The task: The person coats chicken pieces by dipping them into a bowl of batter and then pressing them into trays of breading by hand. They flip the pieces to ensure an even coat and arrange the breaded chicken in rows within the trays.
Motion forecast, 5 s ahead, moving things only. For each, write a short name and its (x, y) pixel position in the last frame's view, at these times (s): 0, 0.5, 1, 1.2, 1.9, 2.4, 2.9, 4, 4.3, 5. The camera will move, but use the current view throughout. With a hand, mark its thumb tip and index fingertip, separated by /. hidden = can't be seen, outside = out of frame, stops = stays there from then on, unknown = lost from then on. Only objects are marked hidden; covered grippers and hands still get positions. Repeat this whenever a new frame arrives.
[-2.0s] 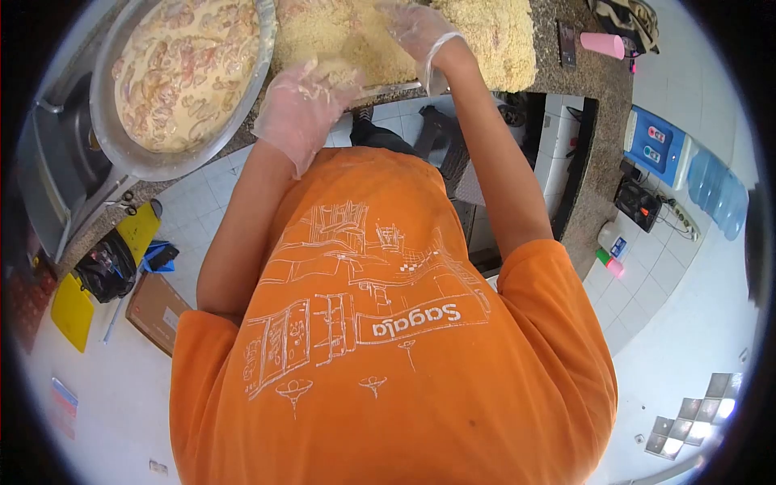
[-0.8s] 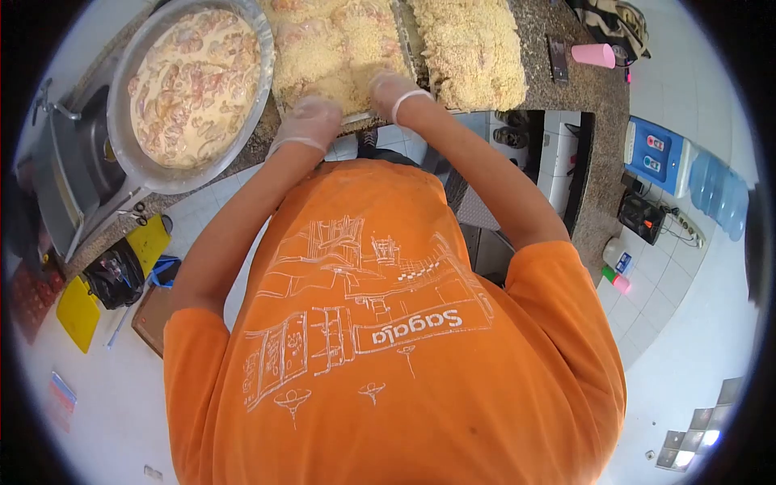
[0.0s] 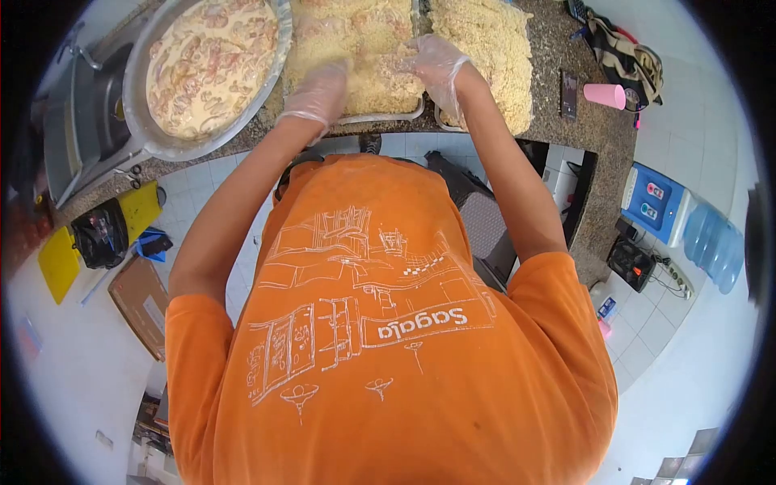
breaded chicken piece: (390, 70) (379, 81) (379, 81) (379, 81) (379, 81) (379, 81) (379, 81) (379, 81) (374, 82) (359, 63)
left hand: (336, 88)/(334, 74) (314, 110)/(306, 102) (312, 95)/(313, 91) (306, 91)/(309, 86) (312, 97)/(312, 93) (317, 111)/(312, 101) (339, 94)/(334, 86) (341, 113)/(325, 107) (305, 115)/(301, 100) (287, 111)/(294, 91)
right hand: (401, 68)/(406, 41) (409, 95)/(410, 86) (399, 82)/(399, 76) (407, 70)/(408, 57) (405, 84)/(404, 81) (399, 105)/(399, 101) (375, 78)/(372, 68) (398, 82)/(401, 72) (385, 83)/(404, 61) (402, 41)/(374, 33)

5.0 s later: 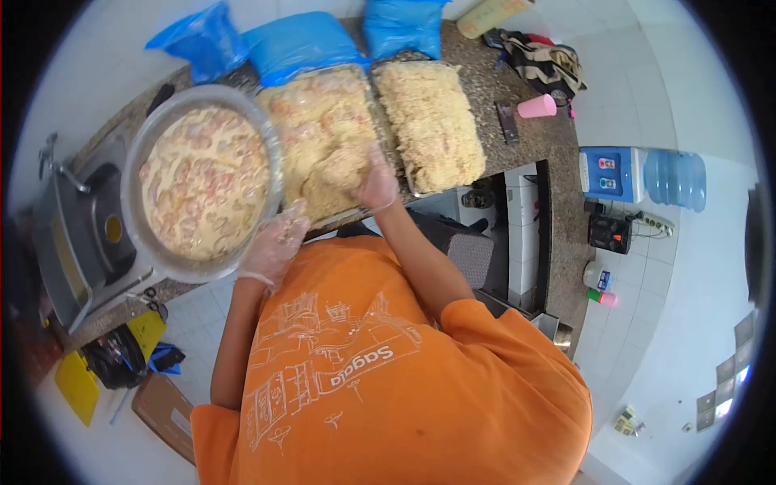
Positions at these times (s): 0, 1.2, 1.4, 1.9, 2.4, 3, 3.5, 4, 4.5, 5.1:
breaded chicken piece: (346, 167) (448, 73) (444, 77) (441, 78) (441, 78) (441, 78) (441, 78) hidden hidden hidden
breaded chicken piece: (315, 188) (315, 188) (315, 188) (315, 188) (315, 188) (338, 172) (360, 154) (452, 92) (455, 97) (453, 110)
left hand: (308, 226)/(303, 205) (342, 207)/(328, 197) (341, 204)/(327, 194) (345, 212)/(331, 201) (325, 214)/(310, 219) (317, 206)/(310, 200) (305, 219)/(305, 196) (299, 225)/(299, 209) (308, 221)/(305, 202) (340, 209)/(322, 201)
right hand: (375, 140)/(348, 136) (453, 63)/(447, 51) (453, 81)/(454, 69) (448, 59)/(444, 48) (424, 75)/(429, 57) (342, 176)/(337, 166) (360, 144)/(373, 136) (442, 104)/(444, 77) (431, 97)/(440, 71) (349, 200)/(352, 186)

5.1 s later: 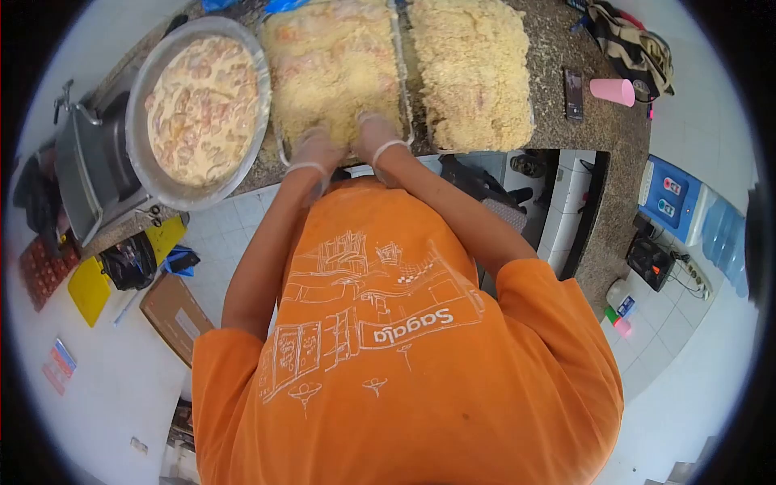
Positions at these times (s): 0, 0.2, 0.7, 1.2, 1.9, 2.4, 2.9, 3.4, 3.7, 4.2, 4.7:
left hand: (340, 150)/(325, 137) (346, 132)/(332, 119) (337, 147)/(338, 142) (327, 142)/(319, 107) (321, 137)/(312, 134) (311, 115)/(313, 108) (314, 146)/(311, 138) (339, 126)/(323, 113) (335, 146)/(319, 128) (326, 133)/(307, 127) (306, 149)/(299, 131)
right hand: (355, 140)/(363, 125) (353, 123)/(362, 110) (360, 130)/(372, 115) (344, 130)/(358, 108) (364, 115)/(371, 113) (359, 88)/(351, 80) (385, 138)/(387, 125) (360, 109)/(366, 98) (365, 119)/(367, 115) (358, 92)/(349, 79) (382, 100)/(384, 76)

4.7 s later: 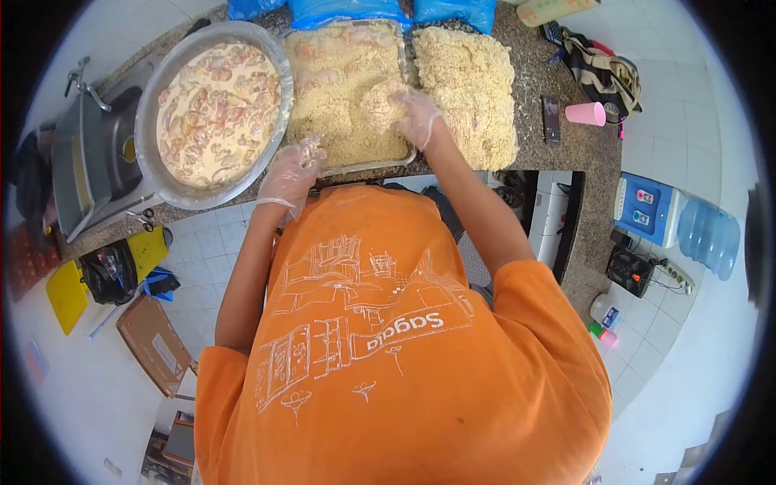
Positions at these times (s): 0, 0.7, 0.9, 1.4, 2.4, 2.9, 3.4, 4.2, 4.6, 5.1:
breaded chicken piece: (383, 107) (517, 94) (493, 95) (501, 104) (501, 104) hidden hidden hidden hidden hidden
breaded chicken piece: (325, 114) (325, 114) (325, 114) (325, 114) (380, 115) (518, 117) (504, 121) (496, 117) stops
left hand: (322, 154)/(314, 140) (321, 151)/(318, 140) (322, 149)/(318, 139) (324, 139)/(310, 130) (306, 164)/(308, 142) (317, 146)/(308, 129) (327, 147)/(318, 124) (332, 144)/(318, 127) (337, 118)/(312, 105) (343, 109)/(332, 113)
right hand: (389, 120)/(391, 98) (509, 88)/(516, 79) (478, 101)/(479, 83) (427, 101)/(430, 89) (412, 95)/(385, 86) (505, 109)/(518, 104) (478, 115)/(500, 101) (363, 144)/(368, 121) (374, 107)/(394, 79) (369, 90)/(382, 85)

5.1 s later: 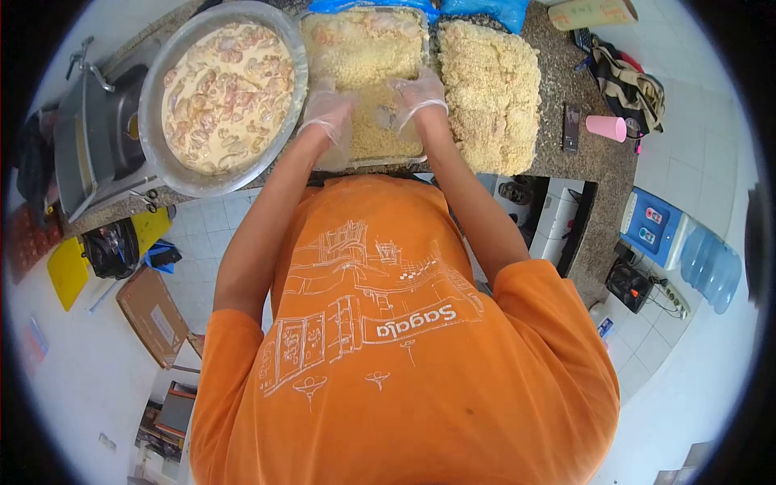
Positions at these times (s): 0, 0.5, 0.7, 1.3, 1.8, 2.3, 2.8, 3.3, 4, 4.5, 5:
left hand: (360, 102)/(348, 103) (348, 86)/(346, 89) (343, 71)/(340, 54) (351, 142)/(337, 129) (349, 123)/(351, 122) (347, 76)/(345, 69) (356, 156)/(343, 133) (369, 134)/(352, 106) (347, 126)/(336, 119) (338, 68)/(344, 66) (350, 147)/(346, 129)
right hand: (388, 83)/(402, 77) (374, 84)/(387, 75) (366, 59)/(381, 51) (375, 121)/(385, 120) (382, 107)/(380, 102) (392, 69)/(390, 49) (377, 152)/(379, 128) (373, 108)/(383, 95) (392, 111)/(397, 105) (394, 80)/(384, 61) (401, 137)/(403, 126)

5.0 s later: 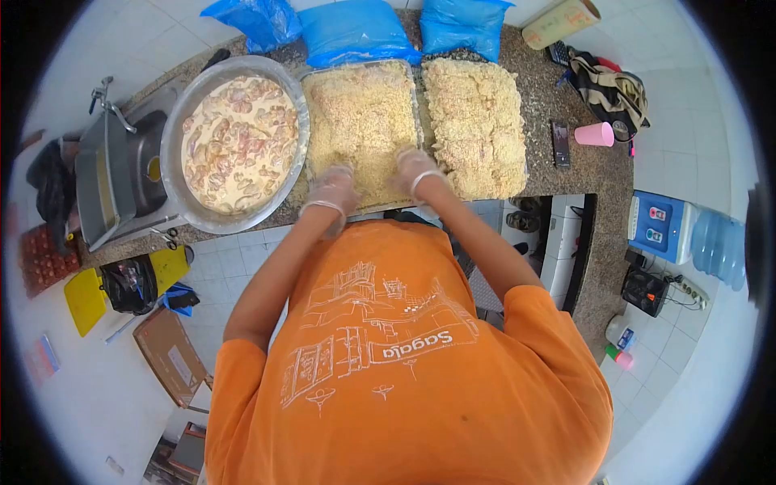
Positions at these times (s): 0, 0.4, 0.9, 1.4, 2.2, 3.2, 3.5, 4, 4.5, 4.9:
breaded chicken piece: hidden (374, 142) (376, 139) (384, 149) (384, 149) (507, 177) (510, 173) (507, 166) stops
breaded chicken piece: hidden hidden hidden hidden hidden hidden hidden (379, 116) (354, 121) (364, 148)
left hand: (351, 186)/(347, 170) (353, 160)/(347, 143) (353, 152)/(344, 149) (351, 172)/(344, 154) (329, 199)/(325, 171) (334, 183)/(335, 159) (329, 185)/(329, 161) (332, 189)/(326, 162) (321, 199)/(315, 171) (333, 196)/(332, 170)
right hand: (398, 174)/(400, 163) (379, 158)/(391, 151) (376, 156)/(377, 152) (388, 163)/(386, 162) (406, 145)/(404, 129) (519, 181)/(524, 180) (506, 140)/(524, 159) (370, 113)/(380, 115) (350, 107)/(352, 110) (395, 119)/(373, 115)

